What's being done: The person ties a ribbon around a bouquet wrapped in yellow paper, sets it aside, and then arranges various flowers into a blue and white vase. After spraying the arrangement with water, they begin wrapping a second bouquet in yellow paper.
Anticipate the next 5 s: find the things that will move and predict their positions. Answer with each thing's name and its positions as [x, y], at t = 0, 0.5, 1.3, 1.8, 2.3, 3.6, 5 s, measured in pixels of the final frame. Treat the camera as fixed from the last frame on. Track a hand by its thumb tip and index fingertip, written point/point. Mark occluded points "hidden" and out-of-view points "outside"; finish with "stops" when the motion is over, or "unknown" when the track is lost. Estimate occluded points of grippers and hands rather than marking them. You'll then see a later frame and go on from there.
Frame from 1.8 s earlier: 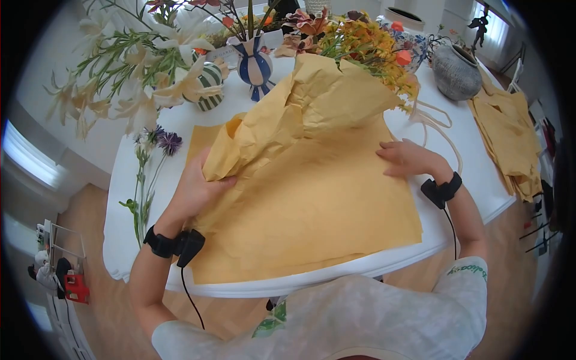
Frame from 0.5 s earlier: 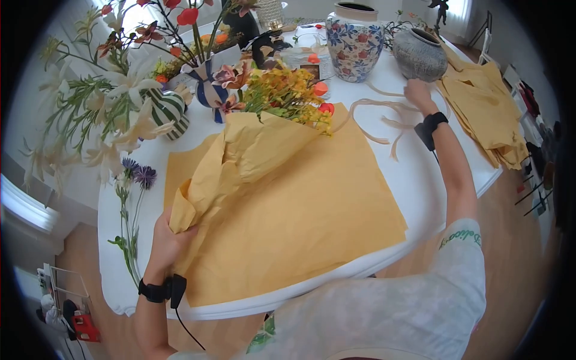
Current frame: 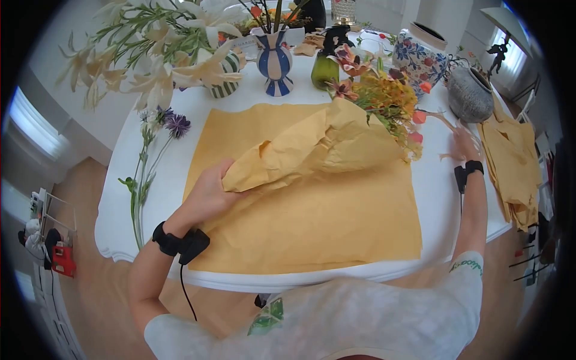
yellow wrapping paper sheet: [315, 148] [323, 184] [322, 185] [325, 181] [364, 185] [349, 191] [319, 181]
bouquet of mostly yellow flowers: [378, 106] [384, 132] [383, 142] [388, 138] [443, 128] [441, 146] [434, 131]
beige ribbon: [445, 126] [459, 140] stops
pink-brown orchid stem: [348, 72] [368, 114] [364, 116] [364, 114] [461, 110] [426, 112] [408, 101]
dark branch with red blossoms: [419, 119] [420, 146] [420, 150] [422, 149] [493, 115] [472, 161] [472, 145]
left hand: [251, 190]/[248, 171] [283, 208]/[279, 190] [306, 180]/[299, 157] [319, 185]/[312, 176] [351, 204]/[350, 180] [303, 251]/[335, 227] [264, 239]/[259, 180]
right hand: [449, 133]/[452, 127] [355, 173]/[349, 145] [336, 231]/[332, 215] [373, 177]/[346, 178] [435, 177]/[395, 152] [411, 166]/[398, 155] [406, 166]/[400, 153]

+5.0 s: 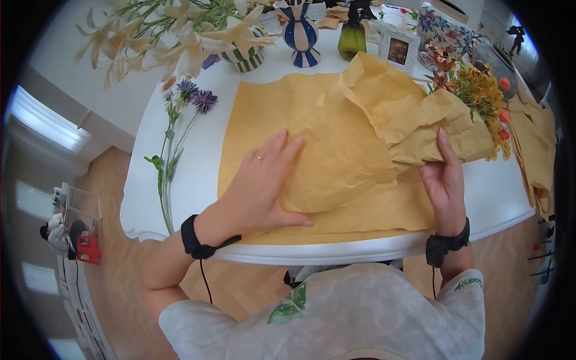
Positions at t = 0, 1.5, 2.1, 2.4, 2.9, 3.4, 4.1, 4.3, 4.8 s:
yellow wrapping paper sheet: [360, 144] [341, 147] [334, 146] [334, 154] [328, 172] [336, 164] [349, 175] [350, 167] [340, 152]
bouquet of mostly yellow flowers: [468, 99] [404, 63] [430, 78] [443, 94] [429, 101] [422, 122] [432, 88] [429, 35] [407, 1]
pink-brown orchid stem: [441, 67] hidden [445, 55] [483, 114] [463, 119] [465, 118] [483, 107] [511, 53] [502, 28]
white flower stem: hidden hidden hidden [420, 57] [414, 69] [417, 72] [427, 24] [418, 5] outside
dark branch with red blossoms: [504, 115] [436, 58] hidden hidden hidden hidden hidden hidden hidden
left hand: [303, 206]/[299, 141] [373, 152]/[370, 147] [373, 167]/[368, 139] [401, 167]/[390, 140] [375, 146]/[378, 149] [397, 174]/[387, 142] [392, 151]/[382, 141] [403, 112]/[394, 105] [378, 113]/[369, 102]
right hand: [443, 132]/[436, 120] [399, 104]/[385, 95] [411, 121]/[398, 119] [424, 135]/[417, 122] [421, 142]/[408, 148] [451, 152]/[440, 144] [472, 190]/[457, 181] [477, 173]/[466, 161] [483, 163]/[471, 150]

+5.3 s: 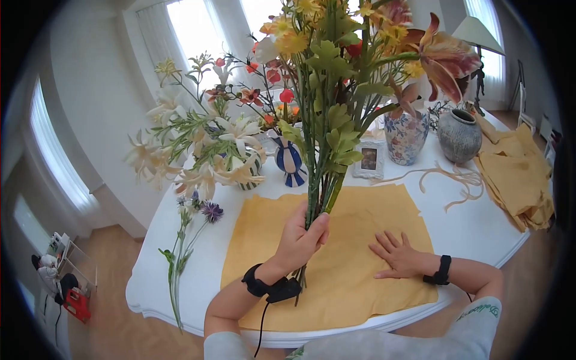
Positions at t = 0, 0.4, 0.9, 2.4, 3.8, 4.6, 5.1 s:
bouquet of mostly yellow flowers: [328, 103] [326, 94] [269, 111] hidden [138, 154] [146, 148] [147, 149]
pink-brown orchid stem: [414, 63] [383, 66] [390, 74] [243, 75] [265, 70] [259, 74] [257, 74]
white flower stem: [268, 49] [245, 37] hidden hidden hidden hidden hidden
dark branch with red blossoms: hidden hidden hidden hidden [127, 109] [137, 103] [138, 101]
left hand: [326, 215]/[327, 209] [329, 195]/[336, 192] [307, 192]/[311, 193] unknown
right hand: [377, 277]/[373, 245] [361, 202]/[353, 190] [351, 189]/[350, 187] [265, 96]/[276, 96] [275, 87]/[284, 88] [279, 113]/[286, 114] [282, 113]/[292, 120]

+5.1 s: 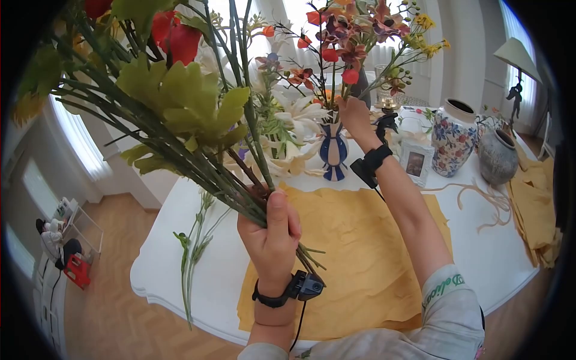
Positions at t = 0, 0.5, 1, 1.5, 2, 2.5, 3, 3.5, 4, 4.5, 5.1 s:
bouquet of mostly yellow flowers: [180, 117] [180, 117] [193, 112] [193, 109] [191, 113] [195, 112] [192, 109] [193, 106] [215, 104] [392, 106] [389, 112]
pink-brown orchid stem: [353, 45] [376, 53] [370, 53] [354, 43] [355, 41] [355, 40] [354, 43] [344, 39] stops
yellow flower sprig: hidden hidden hidden hidden hidden hidden hidden hidden hidden [465, 100] [470, 128]
dark branch with red blossoms: [176, 45] [176, 46] [186, 38] [187, 38] [185, 39] [189, 36] [188, 33] [188, 33] [212, 31] [422, 81] [410, 95]
left hand: [273, 191]/[281, 195] [275, 192]/[281, 193] [278, 189]/[286, 192] [275, 185]/[285, 192] [278, 187]/[284, 192] [282, 188]/[287, 191] [283, 190]/[288, 193] [281, 187]/[289, 193] [289, 186]/[296, 192] [391, 193]/[395, 200] [387, 189]/[390, 189]
right hand: [337, 99]/[346, 108] [341, 107]/[356, 115] [341, 100]/[350, 105] [329, 100]/[336, 97] [329, 87]/[332, 88] [326, 95]/[330, 97] [327, 109]/[336, 95] [329, 131]/[329, 123] [333, 128]/[335, 124] [417, 183]/[404, 161] [440, 159]/[430, 161]

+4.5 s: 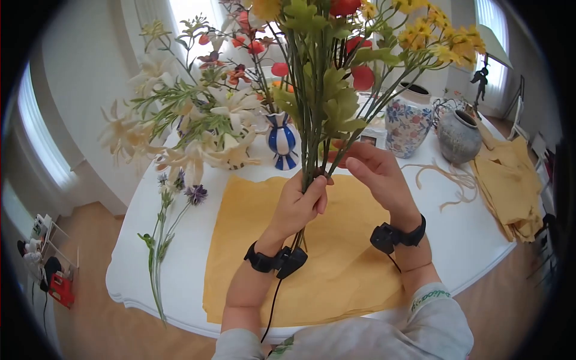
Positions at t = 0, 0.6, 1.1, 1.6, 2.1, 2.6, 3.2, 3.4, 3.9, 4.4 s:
bouquet of mostly yellow flowers: [320, 90] [325, 98] [345, 99] [346, 99] [346, 102] [332, 98] [333, 93] [342, 94] [381, 100] [391, 100]
yellow flower sprig: [400, 76] [412, 106] [409, 100] [389, 105] [398, 105] [441, 110] [492, 129] [439, 108] [419, 111] [405, 103]
white flower stem: hidden hidden [316, 58] [365, 66] [366, 70] [356, 80] [360, 76] [367, 72] [376, 70] [347, 74]
dark branch with red blossoms: [351, 63] [347, 79] [335, 82] [322, 86] [315, 83] [314, 86] [311, 80] [319, 80] [336, 84] [310, 86]
left hand: [322, 176]/[330, 182] [326, 173]/[332, 173] [332, 182]/[329, 177] [337, 183]/[330, 173] [331, 180]/[325, 175] [322, 175]/[316, 171] [320, 173]/[315, 170] [322, 174]/[321, 172] [331, 180]/[335, 180] [314, 175]/[318, 176]
right hand: [347, 163]/[334, 143] [379, 139]/[369, 142] [353, 157]/[358, 152] [343, 167]/[346, 155] [350, 159]/[350, 159] [407, 148]/[396, 150] [458, 130]/[444, 124] [409, 132]/[392, 129] [349, 161]/[352, 158] [359, 150]/[353, 156]

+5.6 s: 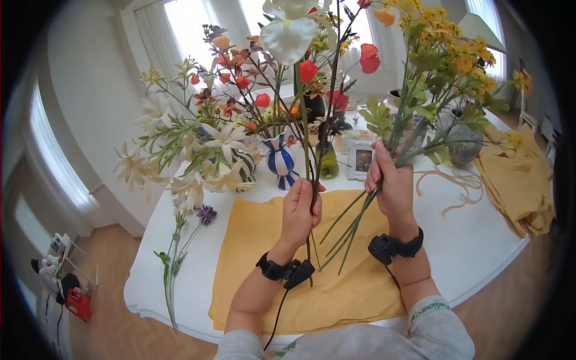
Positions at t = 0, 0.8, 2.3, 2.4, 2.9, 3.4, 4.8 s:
bouquet of mostly yellow flowers: [423, 108] [414, 130] [370, 135] [379, 130] [380, 150] [370, 132] [349, 106]
yellow flower sprig: [428, 108] [419, 128] [372, 133] [381, 128] [382, 149] [373, 131] [353, 105]
white flower stem: [299, 90] [347, 105] [212, 167] [170, 181] [74, 230] [178, 228] [174, 241]
dark branch with red blossoms: [331, 94] [328, 121] [319, 134] [332, 132] [346, 139] [328, 151] [370, 129]
left hand: [305, 182]/[321, 190] [327, 191]/[324, 186] [263, 197]/[273, 199] [217, 202]/[234, 201] [92, 248]/[97, 248] [172, 253]/[171, 254] [319, 226]/[316, 229]
right hand: [379, 145]/[373, 148] [353, 169]/[352, 155] [329, 173]/[324, 164] [343, 165]/[338, 157] [355, 167]/[349, 159] [338, 167]/[331, 171] [340, 168]/[339, 159]

